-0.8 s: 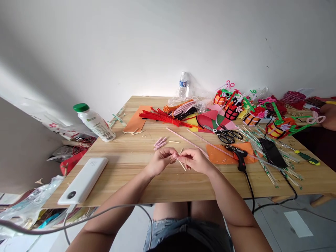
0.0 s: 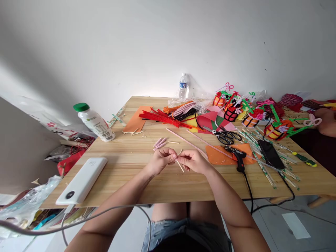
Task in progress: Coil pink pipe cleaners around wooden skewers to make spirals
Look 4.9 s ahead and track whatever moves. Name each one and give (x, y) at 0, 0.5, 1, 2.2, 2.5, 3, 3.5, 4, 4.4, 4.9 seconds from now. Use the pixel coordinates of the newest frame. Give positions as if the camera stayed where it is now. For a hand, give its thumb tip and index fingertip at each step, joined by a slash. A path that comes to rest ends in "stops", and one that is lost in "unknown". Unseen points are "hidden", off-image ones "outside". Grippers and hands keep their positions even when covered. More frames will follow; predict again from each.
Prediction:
short wooden skewer: (180, 166) (180, 165) (183, 166) (181, 149) (185, 149) (183, 149) stops
pink pipe cleaner: (185, 165) (179, 157) (178, 160) (176, 154) (178, 154) (177, 152) (176, 157) stops
left hand: (178, 156)/(175, 158) (179, 155)/(175, 156) (178, 156)/(176, 160) (176, 157)/(177, 155) (174, 150)/(179, 161) (177, 155)/(176, 156) stops
right hand: (176, 159)/(177, 163) (177, 158)/(180, 162) (178, 158)/(179, 161) (178, 151)/(178, 155) (180, 153)/(178, 156) (177, 152)/(176, 155) (177, 155)/(176, 159) (177, 153)/(177, 156) (178, 153)/(177, 158) (179, 152)/(177, 154)

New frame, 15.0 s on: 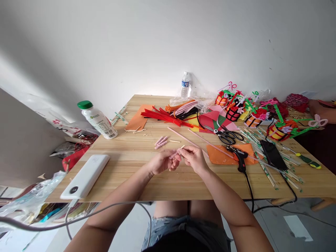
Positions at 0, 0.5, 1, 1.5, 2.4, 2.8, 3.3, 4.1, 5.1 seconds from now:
left hand: (178, 150)/(180, 160) (178, 150)/(180, 159) (180, 152)/(178, 155) (180, 152)/(177, 157) (178, 150)/(178, 160) (179, 151)/(177, 155) (179, 151)/(176, 159) (176, 150)/(178, 150) (176, 155)/(182, 153)

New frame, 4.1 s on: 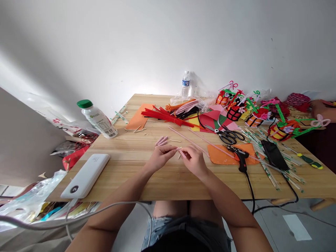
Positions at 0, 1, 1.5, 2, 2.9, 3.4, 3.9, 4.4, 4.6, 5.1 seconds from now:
left hand: (177, 149)/(179, 150) (177, 155)/(183, 153) (178, 156)/(185, 155) (178, 150)/(175, 159) unknown

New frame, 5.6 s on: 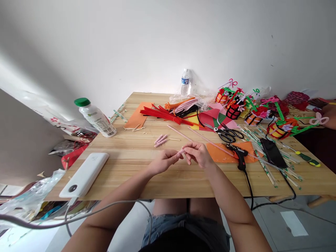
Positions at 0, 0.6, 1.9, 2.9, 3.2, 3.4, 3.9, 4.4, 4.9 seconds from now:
pink pipe cleaner: (181, 152) (181, 150) (162, 139) stops
short wooden skewer: (180, 154) (180, 154) (180, 154) (177, 146) (170, 140) (164, 137) (173, 144) (170, 143) (173, 142)
pink pipe cleaner: (188, 139) (188, 139) (188, 139) (188, 137) (189, 140) (178, 138) (188, 158) (196, 167) (196, 174)
left hand: (181, 154)/(181, 161) (180, 152)/(177, 160) (162, 139)/(158, 136) (177, 149)/(176, 152) (174, 142)/(173, 142) (168, 136)/(169, 137) (177, 144)/(177, 148) (174, 141)/(174, 145) (175, 143)/(175, 145)
right hand: (184, 149)/(183, 149) (184, 148)/(183, 147) outside (189, 144)/(186, 140) (194, 144)/(190, 143) (187, 147)/(182, 142) (176, 150)/(174, 143) (181, 145)/(179, 143) (177, 149)/(178, 148)

